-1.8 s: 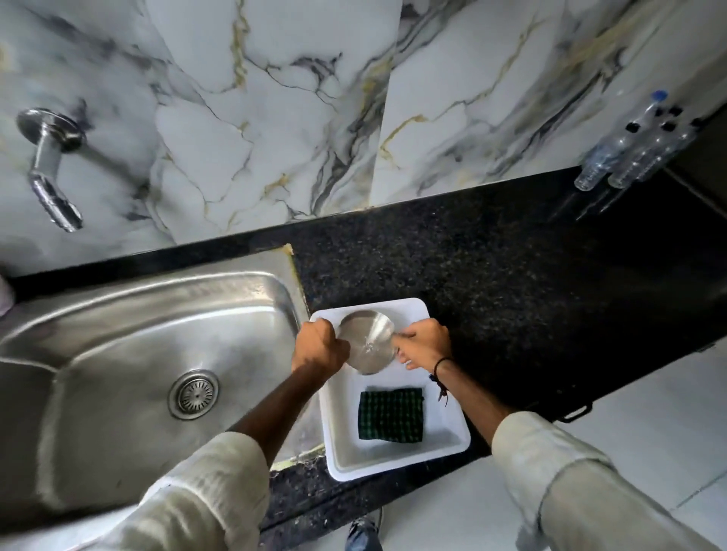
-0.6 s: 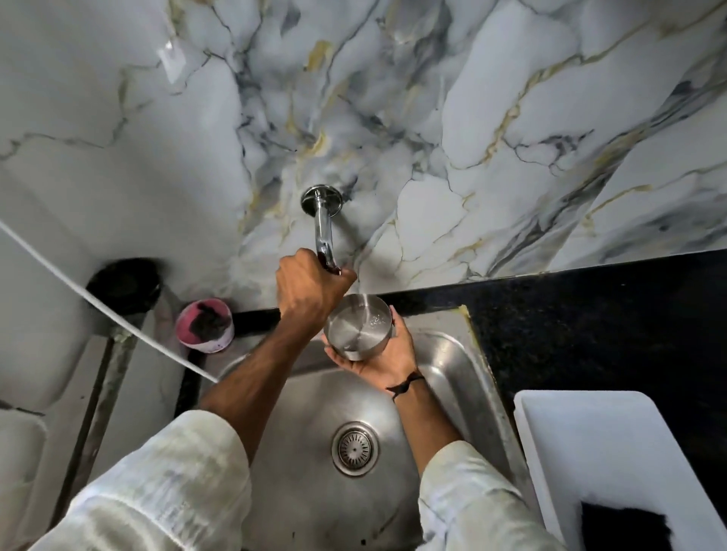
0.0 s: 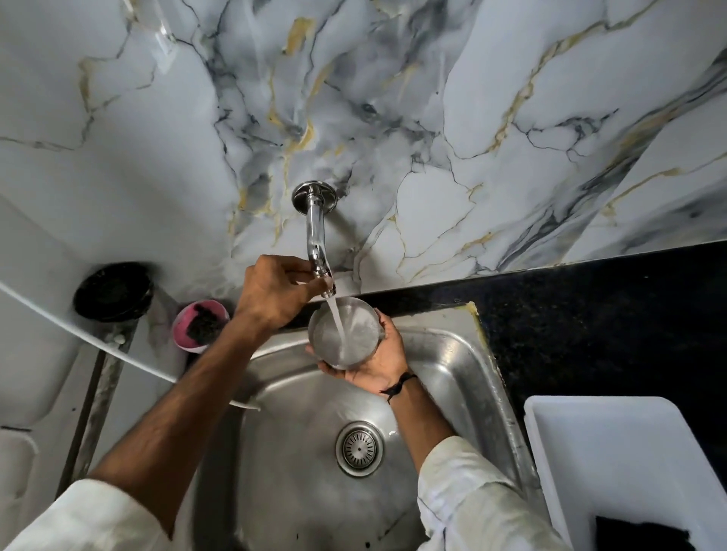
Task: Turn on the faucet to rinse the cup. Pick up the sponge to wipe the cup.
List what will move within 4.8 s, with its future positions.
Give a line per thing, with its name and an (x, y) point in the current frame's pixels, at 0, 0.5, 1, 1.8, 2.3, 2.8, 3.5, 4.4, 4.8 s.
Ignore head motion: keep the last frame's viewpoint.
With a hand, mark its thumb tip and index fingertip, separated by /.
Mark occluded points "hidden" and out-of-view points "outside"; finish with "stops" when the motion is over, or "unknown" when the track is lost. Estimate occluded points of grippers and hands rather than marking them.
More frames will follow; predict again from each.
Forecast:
stainless steel cup: (344, 333) (347, 344) (338, 346) (344, 365) (335, 351) (367, 380) (410, 443) (442, 464) (436, 439)
green checkered sponge cloth: (642, 536) (642, 536) (642, 536) (642, 536) (642, 536) (642, 536) (642, 536) (645, 522) (453, 458)
left hand: (335, 286)/(319, 276) (335, 282)/(321, 275) (335, 278)/(323, 273) (335, 278)/(323, 274) (339, 274)/(316, 278) (339, 332)/(345, 345) (455, 450)/(390, 404) (431, 448)/(457, 449) (425, 407)/(460, 418)
right hand: (362, 304)/(321, 316) (362, 318)/(327, 331) (354, 320)/(321, 335) (327, 348)/(344, 331) (335, 316)/(330, 331) (362, 341)/(356, 356) (492, 428)/(485, 423) (632, 517)/(632, 507) (446, 459)/(432, 438)

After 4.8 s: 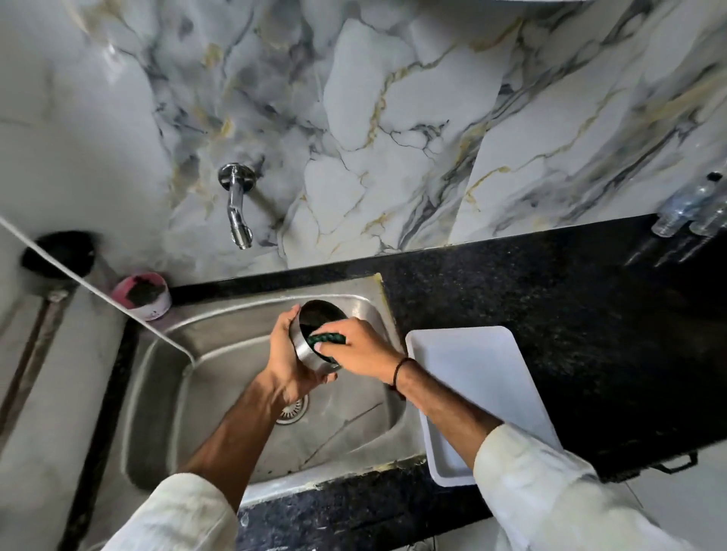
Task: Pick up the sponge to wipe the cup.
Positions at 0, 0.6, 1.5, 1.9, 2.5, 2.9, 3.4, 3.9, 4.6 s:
stainless steel cup: (317, 334) (295, 318) (292, 314) (286, 307) (280, 309) (293, 315) (278, 303) (300, 287) (320, 288)
green checkered sponge cloth: (326, 342) (295, 321) (295, 314) (298, 317) (300, 318) (298, 311) (342, 277) (323, 276) (347, 291)
left hand: (306, 308)/(337, 323) (281, 286)/(311, 299) (278, 283)/(308, 303) (271, 279)/(300, 285) (262, 286)/(290, 288) (270, 290)/(302, 303) (260, 285)/(277, 301) (287, 270)/(309, 276) (295, 270)/(315, 279)
right hand: (321, 343)/(315, 335) (288, 308)/(275, 313) (286, 297)/(287, 295) (277, 279)/(300, 307) (293, 270)/(293, 307) (284, 277)/(290, 282) (336, 262)/(341, 255) (315, 270)/(312, 249) (360, 258)/(330, 265)

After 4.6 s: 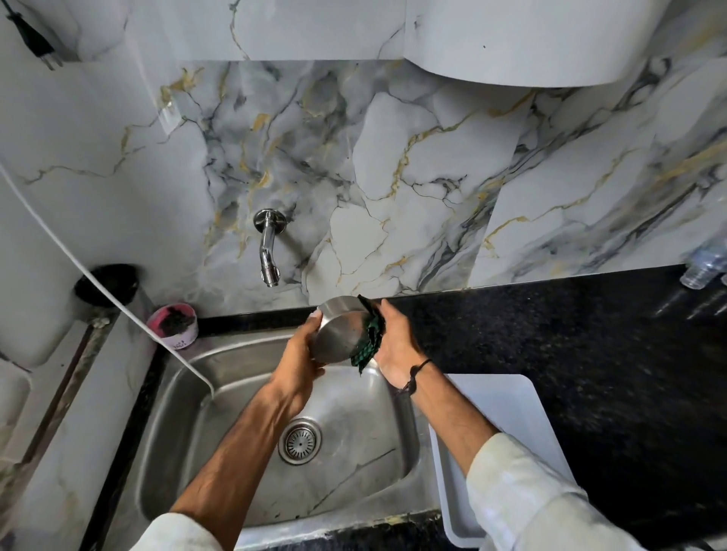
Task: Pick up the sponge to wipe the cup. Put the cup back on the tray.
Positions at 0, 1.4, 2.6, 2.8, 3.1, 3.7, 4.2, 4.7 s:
stainless steel cup: (341, 329) (322, 330) (311, 331) (315, 329) (324, 342) (427, 379) (482, 404) (484, 406)
green checkered sponge cloth: (367, 334) (335, 331) (333, 354) (336, 350) (330, 324) (461, 361) (532, 427) (506, 451)
left hand: (319, 312)/(337, 320) (284, 313)/(324, 313) (294, 324)/(315, 317) (296, 323)/(319, 316) (312, 336)/(336, 332) (395, 373)/(389, 370) (462, 417)/(456, 412) (484, 444)/(476, 444)
right hand: (380, 302)/(352, 307) (312, 366)/(324, 317) (344, 394)/(321, 347) (329, 385)/(321, 347) (321, 318)/(322, 314) (444, 379)/(443, 361) (528, 410)/(537, 410) (506, 442)/(500, 438)

